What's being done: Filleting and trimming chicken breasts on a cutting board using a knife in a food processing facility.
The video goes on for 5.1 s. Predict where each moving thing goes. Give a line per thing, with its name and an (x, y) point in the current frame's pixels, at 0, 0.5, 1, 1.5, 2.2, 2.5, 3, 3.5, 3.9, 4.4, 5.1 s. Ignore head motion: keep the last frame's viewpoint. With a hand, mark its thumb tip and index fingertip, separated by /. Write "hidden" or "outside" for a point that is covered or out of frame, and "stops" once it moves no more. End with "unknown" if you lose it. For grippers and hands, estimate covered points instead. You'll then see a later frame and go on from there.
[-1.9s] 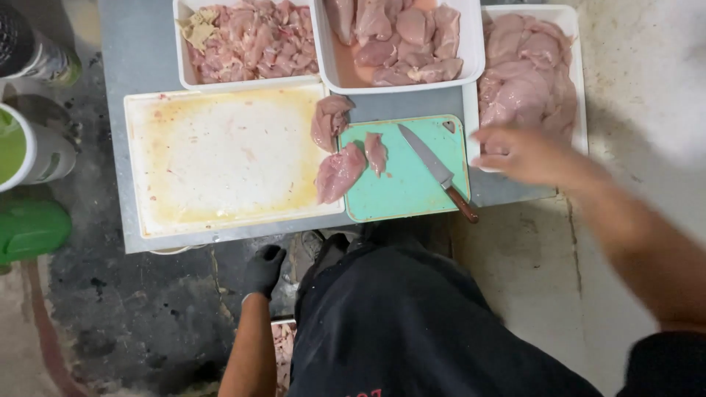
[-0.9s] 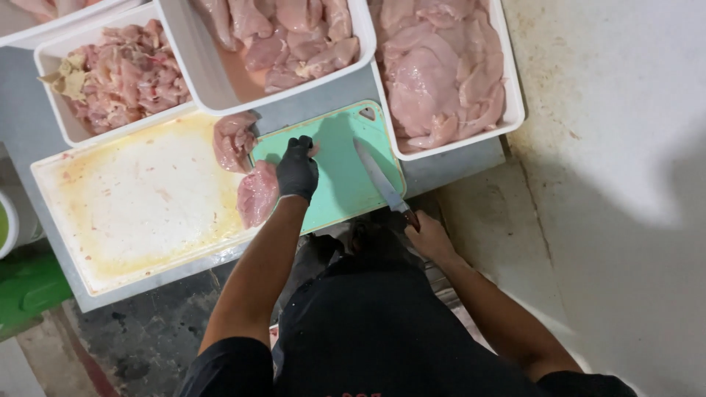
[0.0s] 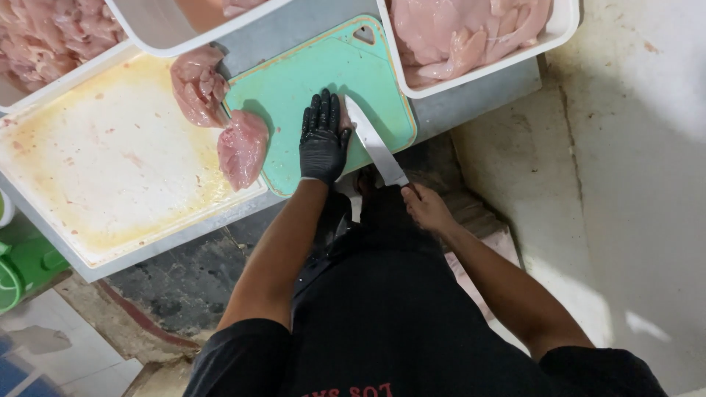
wooden-handled chef's knife: (381, 154) (372, 156) (373, 177) (379, 189) (390, 184) (372, 163) (379, 168) (437, 170) (425, 170) (409, 153) (375, 188)
small chicken tender: (343, 119) (344, 116) (347, 119) (347, 120) (339, 127) (337, 129) (336, 129) (361, 131) outside hidden hidden
plump chicken breast: (243, 149) (243, 149) (243, 149) (243, 149) (243, 149) (243, 149) (243, 149) (243, 149) (243, 149) (250, 156) (330, 141)
left hand: (349, 126)/(334, 96) (354, 125)/(336, 94) (352, 130)/(337, 97) (353, 130)/(336, 96) (331, 130)/(322, 120) (334, 128)/(323, 117) (327, 126)/(317, 115) (360, 125)/(351, 112) outside (257, 136)/(248, 106) (324, 185)/(336, 158)
right hand: (404, 187)/(405, 204) (385, 180)/(391, 199) (388, 202)/(395, 218) (399, 211)/(408, 225) (416, 208)/(425, 222) (395, 193)/(400, 210) (404, 200)/(412, 216) (455, 199)/(456, 219) (440, 206)/(441, 204) (416, 195)/(418, 204) (372, 225)/(365, 239)

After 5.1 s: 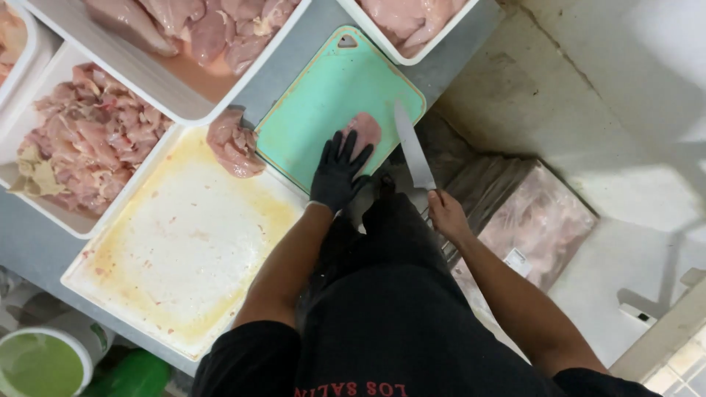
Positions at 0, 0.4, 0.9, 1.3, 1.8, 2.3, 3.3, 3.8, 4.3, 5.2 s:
wooden-handled chef's knife: (416, 158) (403, 157) (390, 131) (393, 149) (381, 171) (369, 210) (401, 184) (401, 155) (391, 158) (364, 182)
plump chicken breast: (360, 136) (375, 135) (382, 135) (385, 136) (383, 137) (380, 138) (358, 153) (375, 138) stops
left hand: (371, 178)/(371, 146) (375, 155)/(371, 124) (381, 157)/(379, 124) (383, 160)/(385, 127) (382, 156)/(387, 126) (381, 154)/(387, 125) (328, 100)/(340, 78) (374, 161)/(378, 129) stops
right hand: (431, 189)/(429, 208) (423, 182)/(426, 204) (406, 153)/(414, 177) (409, 164)/(424, 186) (394, 179)/(410, 198) (386, 225)/(397, 241) (413, 211)/(415, 223) (415, 181)/(417, 203) (405, 177)/(413, 201) (372, 191)/(387, 214)

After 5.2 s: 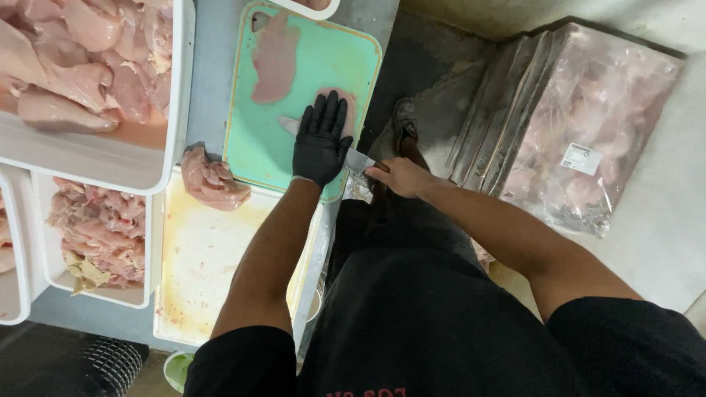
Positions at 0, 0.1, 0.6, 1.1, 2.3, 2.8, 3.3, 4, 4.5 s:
wooden-handled chef's knife: (352, 159) (353, 169) (370, 196) (390, 156) (359, 120) (356, 141) (353, 157) (385, 198) (415, 168)
plump chicken breast: (343, 115) (344, 115) (337, 145) (330, 144) (345, 108) (343, 116) (346, 116) (342, 134) (335, 134)
thin chicken cutlet: hidden hidden hidden (285, 108) (267, 59) stops
left hand: (351, 133)/(344, 100) (352, 134)/(345, 101) (331, 109)/(334, 89) (271, 101)/(274, 82) (351, 134)/(346, 101) (351, 134)/(349, 103) (350, 132)/(346, 101) (339, 115)/(341, 92) (300, 206)/(305, 178)
right hand: (363, 166)/(390, 181) (370, 179)/(393, 195) (403, 208)/(417, 213) (416, 182)/(427, 189) (383, 136)/(406, 160) (369, 147)/(391, 166) (362, 169)/(380, 183) (415, 213)/(430, 210) (443, 190)/(462, 195)

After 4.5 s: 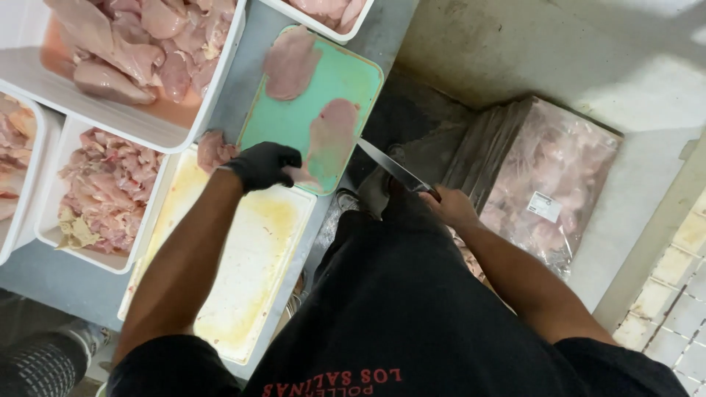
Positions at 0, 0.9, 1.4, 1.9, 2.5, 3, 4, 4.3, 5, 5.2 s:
wooden-handled chef's knife: (397, 171) (351, 151) (357, 147) (322, 145) (328, 150) (369, 166) (355, 141) (352, 146) (356, 146) (352, 136)
narrow chicken cutlet: (301, 175) (279, 179) (268, 193) (266, 204) (246, 192) (186, 179) (290, 113) stops
left hand: (293, 182)/(302, 160) (285, 203)/(273, 198) (288, 224)/(281, 226) (285, 224)/(277, 224) (258, 197)/(249, 198) (208, 171)/(198, 173) (314, 156)/(311, 157) (313, 151)/(313, 154) (280, 178)/(276, 173) (162, 193)/(142, 184)
right hand: (420, 191)/(436, 201) (375, 149)/(400, 149) (388, 139)/(408, 134) (355, 154)/(377, 154) (360, 177)/(378, 180) (401, 177)/(423, 176) (387, 146)/(407, 140) (388, 153)/(404, 140) (392, 161)/(412, 150) (394, 151)/(412, 145)

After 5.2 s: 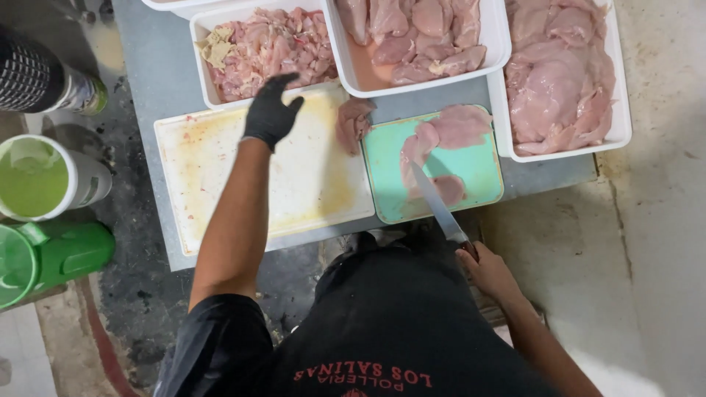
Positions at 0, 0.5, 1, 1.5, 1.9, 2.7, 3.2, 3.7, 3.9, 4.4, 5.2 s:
wooden-handled chef's knife: (441, 210) (531, 176) (530, 184) (498, 209) (481, 189) (353, 179) (338, 172) (361, 178) (357, 178) (362, 175) (445, 177)
small chicken scrap: hidden hidden hidden hidden (283, 47) (304, 157) (301, 159) (306, 159) (308, 159) (313, 159) hidden
left hand: (301, 98)/(297, 77) (399, 127)/(396, 125) (294, 57)/(296, 50) (301, 39)/(298, 35) (283, 51)/(287, 57) (308, 164)/(305, 165) (305, 163)/(304, 161) (202, 204)/(198, 205) (122, 252)/(116, 247) (115, 251)/(113, 247) (290, 61)/(289, 54)
right hand: (458, 250)/(468, 258) (547, 219)/(552, 230) (536, 226)/(535, 235) (502, 249)/(506, 262) (488, 234)/(491, 243) (378, 203)/(395, 206) (365, 192)/(378, 180) (388, 203)/(406, 195) (387, 200)/(403, 198) (391, 202)/(404, 201) (457, 215)/(467, 223)

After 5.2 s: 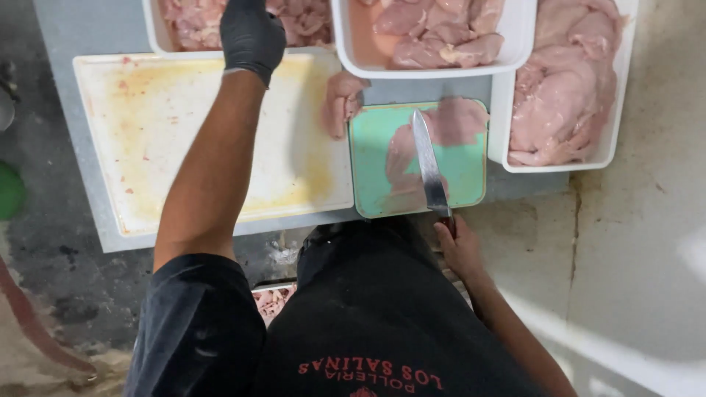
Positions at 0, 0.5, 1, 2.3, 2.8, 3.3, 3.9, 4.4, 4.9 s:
wooden-handled chef's knife: (432, 176) (499, 163) (525, 176) (597, 166) (604, 178) (572, 190) (501, 208) (429, 217) (426, 206)
plump chicken breast: (408, 197) (408, 197) (437, 187) (455, 133) (607, 53) hidden hidden hidden hidden
ragged chicken piece: (343, 103) (343, 103) (343, 103) (343, 103) (343, 103) (348, 90) (419, 180) (401, 164) (410, 166)
thin chicken cutlet: (458, 121) (458, 121) (458, 121) (460, 129) (603, 45) hidden hidden hidden hidden
narrow chicken cutlet: (402, 153) (411, 145) (406, 198) (458, 138) (619, 55) hidden hidden hidden hidden
left hand: (274, 10)/(274, 0) (411, 137)/(420, 120) (418, 187)/(428, 182) (452, 141)/(441, 116) (572, 108)/(611, 68) (346, 100)/(321, 74) (409, 180)/(433, 182) (376, 179)/(380, 172) (401, 184)/(404, 178)
right hand: (440, 219)/(447, 226) (492, 212)/(493, 228) (520, 215)/(519, 229) (586, 214)/(580, 223) (582, 219)/(574, 223) (555, 235)/(549, 243) (485, 249)/(484, 250) (441, 256)/(443, 256) (420, 251)/(432, 245)

